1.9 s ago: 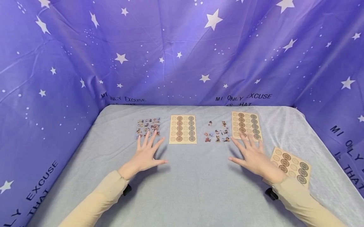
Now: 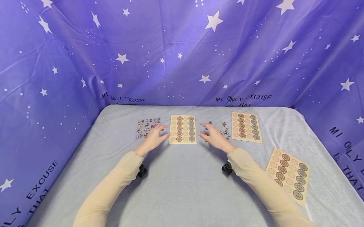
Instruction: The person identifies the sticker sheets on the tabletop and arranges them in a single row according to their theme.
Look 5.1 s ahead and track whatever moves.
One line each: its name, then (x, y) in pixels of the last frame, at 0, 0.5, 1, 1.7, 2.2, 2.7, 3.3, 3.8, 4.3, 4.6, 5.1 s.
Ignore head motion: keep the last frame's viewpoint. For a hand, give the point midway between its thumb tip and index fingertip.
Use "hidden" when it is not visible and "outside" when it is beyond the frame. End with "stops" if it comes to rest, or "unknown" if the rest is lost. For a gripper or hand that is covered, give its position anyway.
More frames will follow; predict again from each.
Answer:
beige sheet of round stickers: (183, 129) (183, 129) (183, 129) (184, 129) (182, 131) (180, 134) (174, 136) (165, 141) (155, 145) (148, 148) (139, 151)
right hand: (202, 128) (199, 128) (197, 128) (197, 129) (198, 130) (197, 133) (191, 136) (183, 140) (173, 143) (166, 146) (156, 150)

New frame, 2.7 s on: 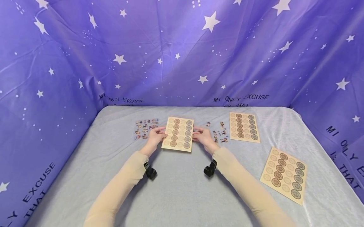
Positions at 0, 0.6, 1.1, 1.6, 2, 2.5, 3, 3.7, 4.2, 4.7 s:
beige sheet of round stickers: (179, 134) (172, 137) (163, 141) (153, 146) (147, 149) (137, 152) (129, 156) (122, 159) (118, 160) (117, 160)
left hand: (169, 132) (162, 135) (153, 139) (143, 143) (135, 147) (125, 150) (117, 154) (110, 157) unknown
right hand: (195, 133) (189, 136) (181, 141) (171, 144) (164, 147) (154, 151) (146, 155) (138, 158) (133, 159) (132, 160)

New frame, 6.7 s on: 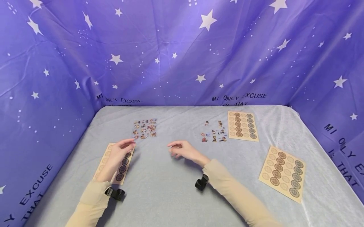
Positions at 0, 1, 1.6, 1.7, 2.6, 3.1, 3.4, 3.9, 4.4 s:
left hand: (136, 142) (175, 138) (196, 136) (199, 136) (223, 132) (231, 131) (233, 129) (235, 129) (237, 129)
right hand: (171, 149) (212, 139) (234, 134) (237, 134) (254, 128) (258, 124) stops

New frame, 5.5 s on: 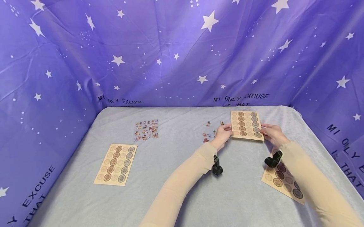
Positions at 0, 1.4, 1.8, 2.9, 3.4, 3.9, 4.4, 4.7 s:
beige sheet of round stickers: (247, 125) (242, 128) (237, 130) (221, 136) (212, 140) (203, 142) (192, 145) (187, 148)
left hand: (237, 129) (231, 134) (225, 136) (208, 142) (198, 146) (188, 149) (179, 152) (173, 154)
right hand: (263, 128) (259, 131) (255, 133) (240, 139) (228, 142) (220, 145) (211, 150) (205, 152)

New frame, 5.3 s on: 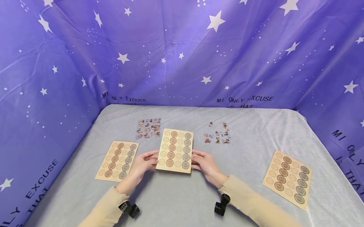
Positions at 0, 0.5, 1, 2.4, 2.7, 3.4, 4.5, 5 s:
beige sheet of round stickers: (176, 151) (168, 154) (160, 156) (149, 161) stops
left hand: (160, 157) (152, 160) (145, 162) (133, 167) (133, 168) (133, 169) (139, 160) (153, 157)
right hand: (193, 155) (185, 157) (177, 160) (166, 164) (165, 164) (165, 165) (176, 167) (192, 162)

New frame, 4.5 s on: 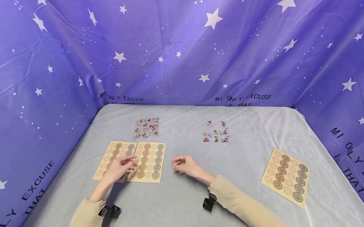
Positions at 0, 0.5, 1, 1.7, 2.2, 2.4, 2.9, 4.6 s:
left hand: (137, 161) (151, 157) (167, 155) (192, 154) (212, 155) (220, 157) (235, 160) (262, 169)
right hand: (174, 166) (190, 162) (212, 158) (247, 158) (267, 161) (278, 162) (301, 166) (319, 171)

